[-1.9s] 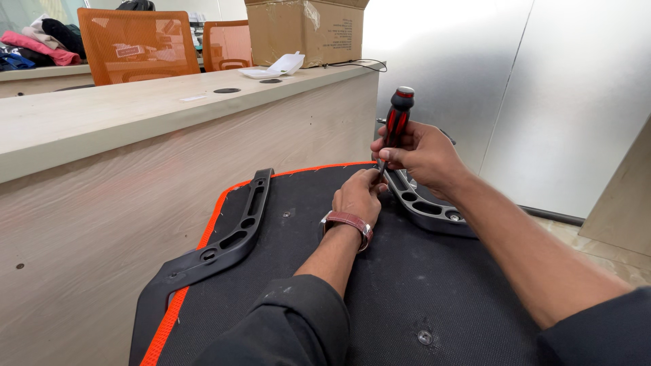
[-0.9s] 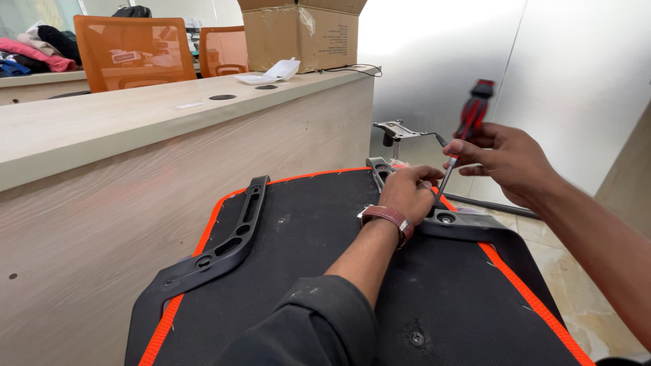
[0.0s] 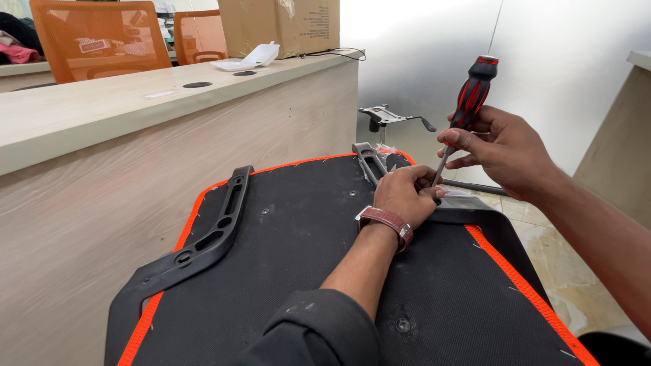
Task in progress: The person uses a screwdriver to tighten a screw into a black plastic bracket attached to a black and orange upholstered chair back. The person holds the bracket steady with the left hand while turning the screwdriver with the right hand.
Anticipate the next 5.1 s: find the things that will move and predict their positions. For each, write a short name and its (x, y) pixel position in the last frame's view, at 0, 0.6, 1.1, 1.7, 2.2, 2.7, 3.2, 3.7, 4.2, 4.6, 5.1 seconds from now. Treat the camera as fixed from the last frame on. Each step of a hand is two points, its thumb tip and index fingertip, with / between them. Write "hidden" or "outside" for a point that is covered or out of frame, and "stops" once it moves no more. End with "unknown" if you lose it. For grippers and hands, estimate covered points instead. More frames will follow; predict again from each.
red and black screwdriver: (466, 110) (467, 110) (471, 109) (478, 111) (479, 110) (471, 106) (477, 107) (476, 108) (458, 110) (462, 109) (481, 110)
left hand: (442, 191)/(438, 184) (447, 202)/(439, 191) (452, 200)/(444, 187) (451, 201)/(443, 186) (450, 210)/(445, 188) (445, 210)/(440, 191) (450, 182)/(447, 180) (444, 191)/(446, 191) (458, 196)/(442, 190) (451, 190)/(452, 186) (457, 195)/(446, 191)
right hand: (452, 132)/(448, 125) (449, 137)/(450, 127) (458, 137)/(449, 122) (463, 136)/(453, 122) (466, 137)/(453, 116) (461, 138)/(448, 114) (465, 128)/(454, 114) (455, 134)/(445, 127) (461, 138)/(443, 126) (463, 136)/(447, 122) (469, 141)/(460, 119)

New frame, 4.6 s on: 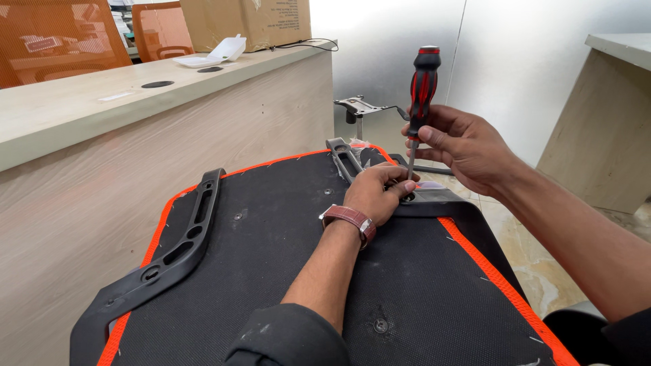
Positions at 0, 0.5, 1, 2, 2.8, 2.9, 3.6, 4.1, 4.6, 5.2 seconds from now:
red and black screwdriver: (420, 103) (439, 102) (424, 104) (416, 104) (414, 105) (419, 106) (425, 103) (424, 101) (420, 103) (408, 105)
right hand: (422, 130)/(407, 116) (429, 135)/(420, 112) (414, 139)/(406, 120) (418, 133)/(404, 112) (416, 140)/(405, 115) (411, 142)/(409, 116) (415, 139)/(408, 125) (423, 125)/(410, 122) (413, 138)/(407, 111) (409, 142)/(400, 119)

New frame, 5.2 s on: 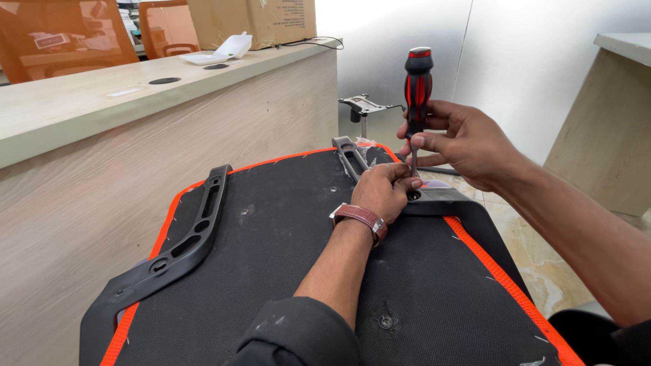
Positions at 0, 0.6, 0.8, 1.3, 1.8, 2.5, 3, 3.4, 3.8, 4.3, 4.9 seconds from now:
red and black screwdriver: (416, 104) (418, 101) (414, 102) (412, 104) (429, 106) (433, 102) (419, 102) (421, 106) (430, 100) (425, 101) (432, 100)
left hand: (420, 175)/(416, 179) (418, 179)/(418, 183) (419, 179)/(417, 180) (418, 179)/(415, 182) (423, 180)/(414, 187) (421, 181)/(415, 183) (421, 182)/(413, 188) (422, 186)/(411, 187) (421, 183)/(414, 182) (422, 179)/(415, 177) (426, 187)/(412, 188)
right hand: (416, 141)/(407, 117) (420, 135)/(416, 103) (412, 139)/(412, 106) (421, 134)/(412, 100) (412, 145)/(416, 125) (423, 138)/(413, 111) (415, 145)/(405, 119) (408, 147)/(410, 128) (417, 142)/(413, 117) (416, 141)/(410, 113) (412, 145)/(413, 124)

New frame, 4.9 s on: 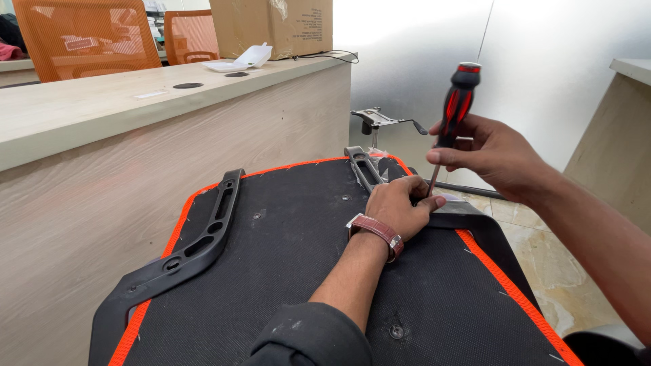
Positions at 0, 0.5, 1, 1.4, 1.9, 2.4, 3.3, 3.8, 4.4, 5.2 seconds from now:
red and black screwdriver: (453, 115) (461, 115) (446, 118) (442, 121) (452, 116) (458, 114) (464, 117) (459, 114) (469, 114) (476, 120)
left hand: (443, 200)/(427, 200) (439, 197)/(429, 195) (438, 196)/(429, 199) (436, 195)/(427, 192) (429, 193)/(428, 193) (436, 196)/(426, 201) (440, 196)/(426, 201) (437, 193)/(425, 199) stops
right hand: (431, 157)/(432, 137) (451, 151)/(445, 127) (440, 154)/(433, 129) (438, 167)/(422, 147) (424, 166)/(428, 150) (432, 158)/(430, 143) (440, 159)/(435, 137) (435, 156)/(437, 140) (440, 154)/(439, 141) (456, 153)/(439, 135)

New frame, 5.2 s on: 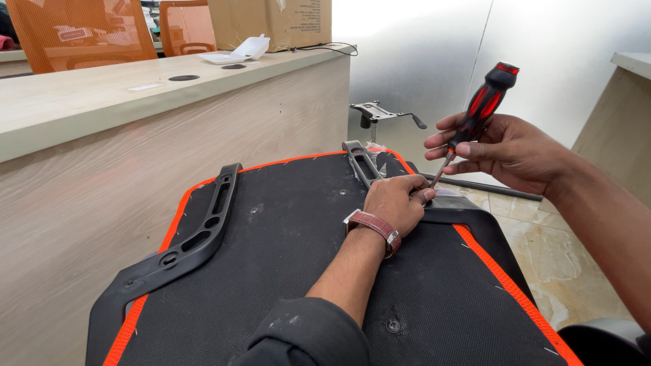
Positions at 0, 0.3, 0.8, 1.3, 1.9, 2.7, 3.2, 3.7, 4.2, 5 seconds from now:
red and black screwdriver: (478, 113) (481, 111) (477, 109) (464, 107) (482, 111) (475, 107) (465, 107) (457, 107) (468, 109) (475, 106)
right hand: (458, 146)/(440, 128) (442, 138)/(441, 138) (446, 138)/(446, 134) (440, 143)/(442, 137) (445, 146)/(447, 138) (450, 145)/(450, 128) (443, 152)/(443, 138) (451, 148)/(440, 130) (456, 145)/(448, 125) (448, 145)/(447, 132)

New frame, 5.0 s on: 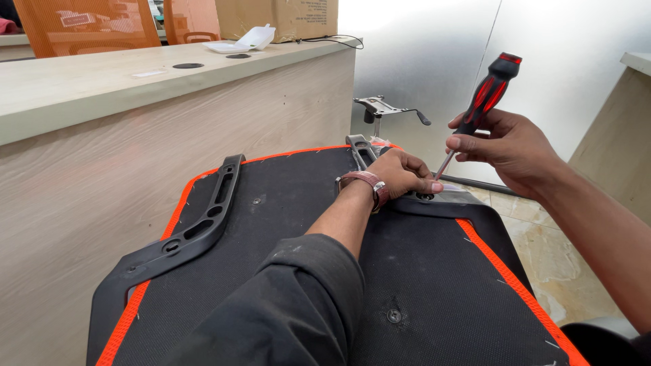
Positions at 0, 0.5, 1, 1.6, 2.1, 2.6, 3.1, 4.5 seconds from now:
red and black screwdriver: (482, 103) (478, 101) (481, 99) (481, 102) (480, 105) (490, 106) (466, 99) (452, 103)
left hand: (443, 192)/(432, 187) (443, 186)/(430, 189) (443, 179)/(432, 183) (444, 182)/(431, 188) (444, 182)/(434, 189) (442, 182)/(435, 190) (435, 180)/(433, 182) (436, 182)/(429, 182)
right hand: (454, 141)/(453, 128) (468, 131)/(458, 112) (455, 131)/(455, 119) (458, 140)/(449, 126) (459, 147)/(451, 127) (467, 136)/(452, 125) (447, 134)/(439, 130) (432, 159)/(434, 157)

